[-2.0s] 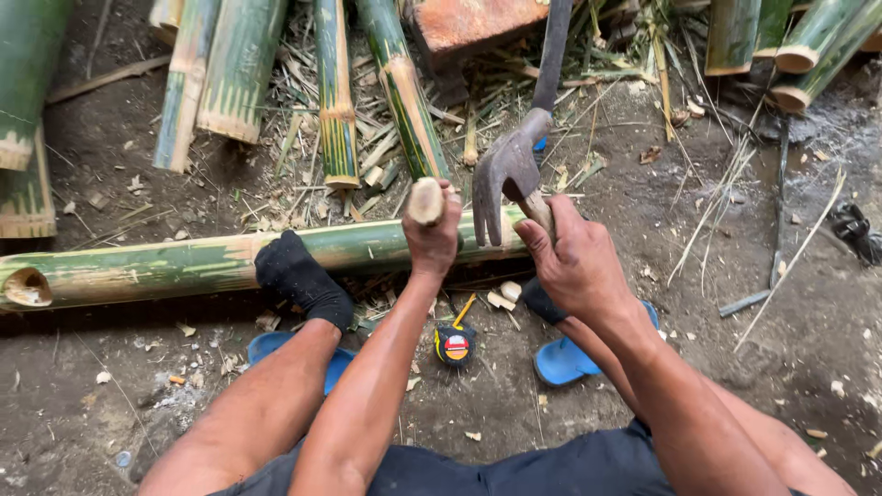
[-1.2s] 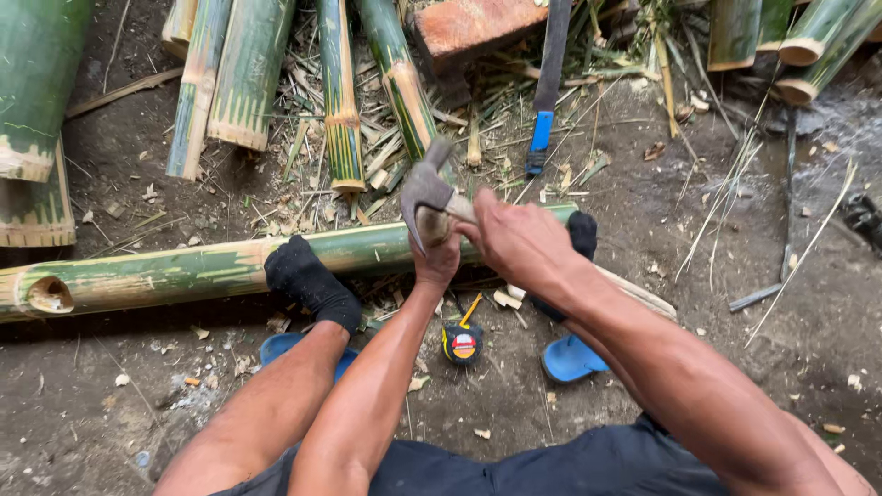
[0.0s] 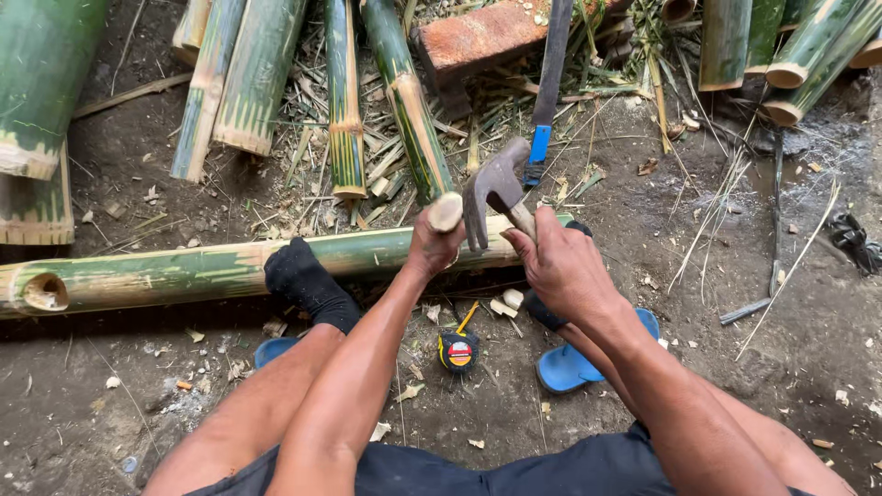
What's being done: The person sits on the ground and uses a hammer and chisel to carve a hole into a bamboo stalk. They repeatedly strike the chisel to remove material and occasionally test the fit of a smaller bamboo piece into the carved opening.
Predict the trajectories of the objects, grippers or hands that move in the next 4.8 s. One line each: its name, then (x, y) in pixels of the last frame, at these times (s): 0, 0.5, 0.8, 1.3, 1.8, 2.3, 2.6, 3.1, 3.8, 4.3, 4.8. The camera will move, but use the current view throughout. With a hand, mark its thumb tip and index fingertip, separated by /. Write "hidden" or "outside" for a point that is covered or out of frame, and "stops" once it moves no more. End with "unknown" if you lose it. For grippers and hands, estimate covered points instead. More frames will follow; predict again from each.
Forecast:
claw hammer with wooden handle: (507, 200) (477, 208) (496, 245) (500, 299) (487, 288) (487, 288) (487, 288) (503, 290) (702, 109) (643, 160) (586, 171)
chisel with wooden handle: (444, 214) (455, 235) (456, 264) (463, 286) (443, 291) (424, 301) stops
short green bamboo piece: (409, 99) (409, 99) (409, 99) (409, 99) (409, 99) (414, 100) (413, 161) (424, 155) (466, 160) (490, 200) (481, 195)
left hand: (466, 220)/(464, 208) (476, 250)/(472, 240) (464, 261)/(466, 235) (469, 299)/(458, 271) (446, 299)/(433, 276) (408, 214)/(405, 211) (434, 165)/(405, 156) (466, 197)/(423, 144) (474, 219)/(431, 153) (522, 218)/(470, 120) (525, 209)/(466, 128)
right hand: (511, 237)/(539, 231) (487, 250)/(511, 239) (501, 272)/(524, 267) (503, 312)/(515, 301) (455, 226)/(466, 209) (434, 197)/(443, 193) (467, 298)/(492, 250) (513, 302)/(522, 289) (661, 184)/(685, 163) (674, 245)/(705, 218) (641, 250)/(663, 223)

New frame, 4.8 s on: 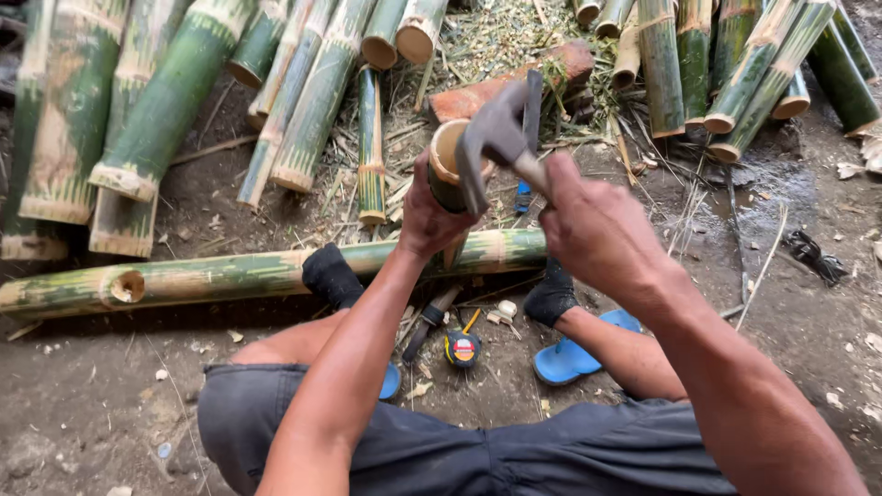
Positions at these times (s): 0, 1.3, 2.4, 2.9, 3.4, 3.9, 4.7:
claw hammer with wooden handle: (515, 154) (480, 258) (499, 292) (583, 107) (590, 97) (474, 164) (495, 285)
short green bamboo piece: (449, 179) (449, 266) (401, 185) (459, 164) (461, 166) (454, 169) (454, 306)
left hand: (491, 203)/(442, 143) (474, 333)/(463, 287) (448, 209)/(423, 149) (480, 196)/(444, 125) (480, 195)/(447, 132) (479, 200)/(445, 139) (473, 376)/(488, 315)
right hand: (561, 206)/(570, 183) (544, 297)/(553, 293) (506, 324)/(520, 312) (582, 176)/(602, 155) (566, 155)/(585, 131) (531, 187)/(539, 170) (494, 298)/(514, 296)

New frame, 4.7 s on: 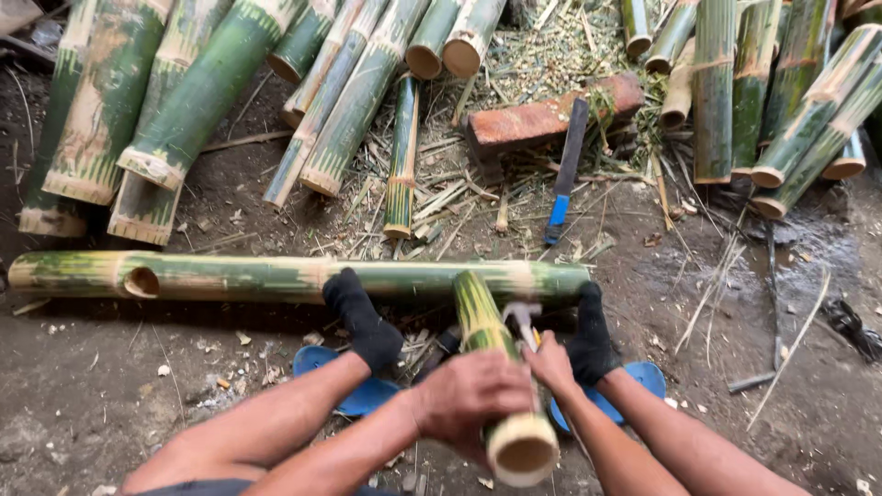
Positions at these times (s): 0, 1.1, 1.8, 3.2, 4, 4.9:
claw hammer with wooden handle: (526, 329) (534, 380) (534, 380) (534, 380) (653, 360) (552, 322)
short green bamboo piece: (499, 372) (510, 332) (538, 340) (478, 168) (485, 176) (485, 176)
long bamboo stalk with carved holes: (300, 280) (300, 280) (300, 280) (300, 280) (336, 308) (307, 303)
yellow pencil: hidden (509, 264) (544, 296) (512, 398) hidden (541, 318)
left hand: (509, 447)/(535, 386) (470, 281)/(483, 229) (510, 301)/(517, 273) (484, 244)/(471, 211) (522, 347)/(534, 291) (487, 334)/(495, 280)
right hand: (519, 338)/(540, 338) (587, 284)/(555, 269) (571, 289)/(554, 284) (527, 394)/(542, 391) (645, 352)/(659, 343) (605, 324)/(597, 333)

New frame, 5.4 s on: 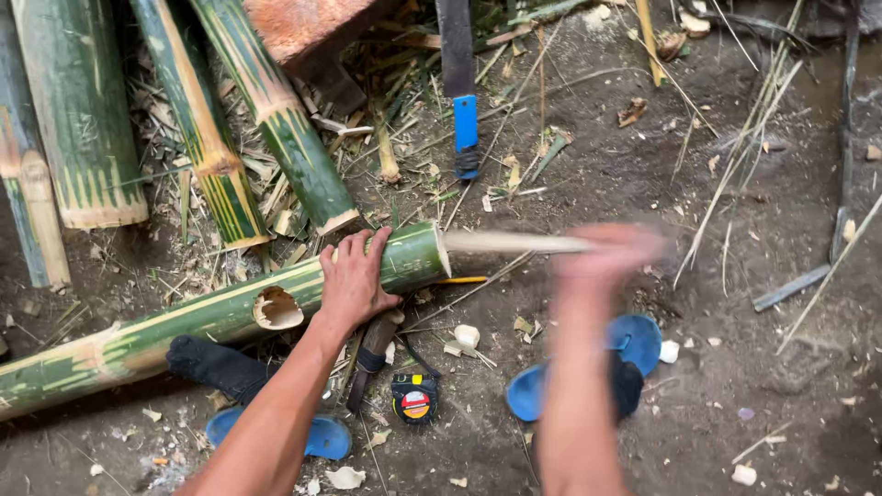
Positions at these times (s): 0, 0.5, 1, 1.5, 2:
claw hammer with wooden handle: (551, 244) (482, 229) (530, 222) (472, 219) (656, 235)
long bamboo stalk with carved holes: (207, 325) (199, 322) (198, 315) (201, 320) (231, 297)
left hand: (394, 303)/(382, 228) (395, 302)/(386, 228) (391, 295)/(381, 223) (391, 296)/(378, 223) (399, 285)/(387, 217)
right hand: (629, 218)/(607, 234) (507, 193)/(501, 208) (602, 193)/(582, 210) (497, 187)/(494, 206) (720, 206)/(700, 229)

